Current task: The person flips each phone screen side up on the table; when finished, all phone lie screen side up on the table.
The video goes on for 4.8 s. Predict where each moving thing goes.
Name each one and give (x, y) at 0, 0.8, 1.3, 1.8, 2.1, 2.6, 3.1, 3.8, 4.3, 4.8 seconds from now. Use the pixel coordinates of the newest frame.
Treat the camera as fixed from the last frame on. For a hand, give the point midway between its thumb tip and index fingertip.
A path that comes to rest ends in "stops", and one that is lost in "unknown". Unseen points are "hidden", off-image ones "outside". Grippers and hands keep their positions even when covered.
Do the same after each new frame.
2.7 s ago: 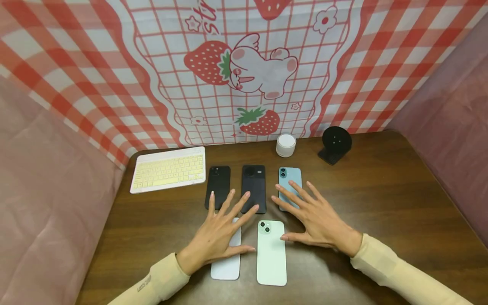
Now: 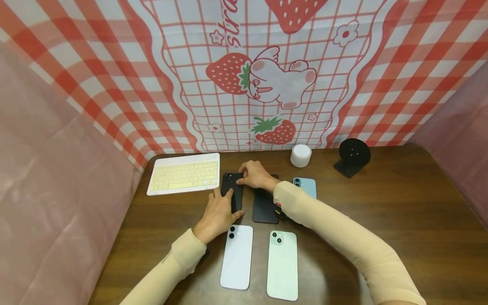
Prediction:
left hand: (238, 200) (236, 199) (235, 200) (234, 198) (234, 196) (231, 194) (221, 194) (220, 199) (223, 199) (227, 201)

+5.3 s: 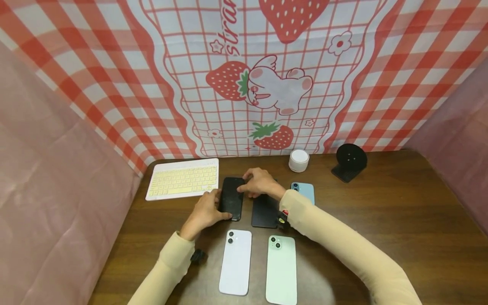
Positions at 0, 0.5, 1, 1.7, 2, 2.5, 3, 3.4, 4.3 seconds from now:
left hand: (226, 203) (234, 196) (258, 201) (274, 212) (275, 213) (276, 213) (276, 212) (276, 212) (276, 208)
right hand: (240, 184) (255, 179) (267, 178) stops

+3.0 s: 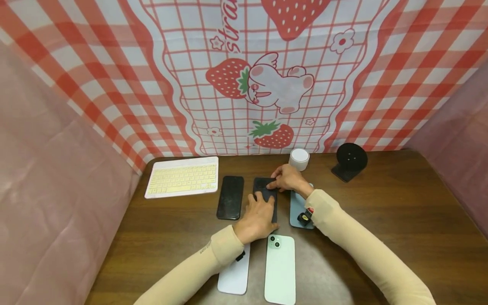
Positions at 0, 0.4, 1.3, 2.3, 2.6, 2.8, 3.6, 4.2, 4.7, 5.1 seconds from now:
left hand: (275, 212) (275, 211) (276, 207) (269, 196) (267, 196) (263, 196) (253, 198) stops

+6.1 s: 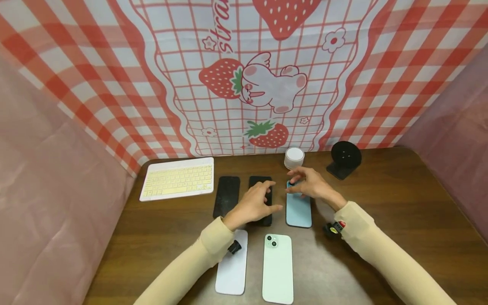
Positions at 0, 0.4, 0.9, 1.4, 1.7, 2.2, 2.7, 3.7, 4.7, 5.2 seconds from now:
left hand: (278, 194) (295, 201) (309, 210) (310, 214) (310, 213) (309, 214) (309, 214) (310, 209) (298, 194) (294, 193)
right hand: (287, 182) (299, 183) (306, 185) (303, 186) (303, 186) (303, 186) (303, 186) (302, 182) (298, 180) (297, 186)

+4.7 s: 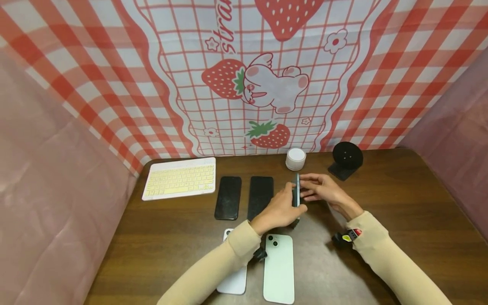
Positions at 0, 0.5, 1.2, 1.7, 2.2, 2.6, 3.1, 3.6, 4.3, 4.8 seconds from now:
left hand: (300, 195) (295, 193) (287, 197) (287, 200) (288, 202) (289, 204) (288, 201) (270, 205) (242, 233) (239, 256)
right hand: (300, 180) (299, 186) (300, 189) (302, 190) (303, 191) (305, 191) (304, 190) (284, 203) (252, 226) (245, 232)

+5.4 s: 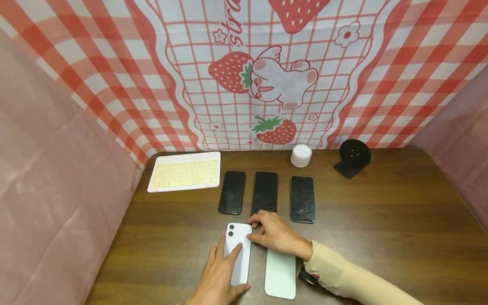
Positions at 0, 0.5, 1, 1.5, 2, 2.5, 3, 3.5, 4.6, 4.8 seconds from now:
left hand: (246, 265) (245, 264) (243, 264) (244, 265) (245, 264) (241, 259) (236, 254) (230, 251) stops
right hand: (247, 229) (246, 229) (246, 231) (247, 231) (249, 226) (243, 227) (239, 234) (237, 234) (247, 234) (247, 234)

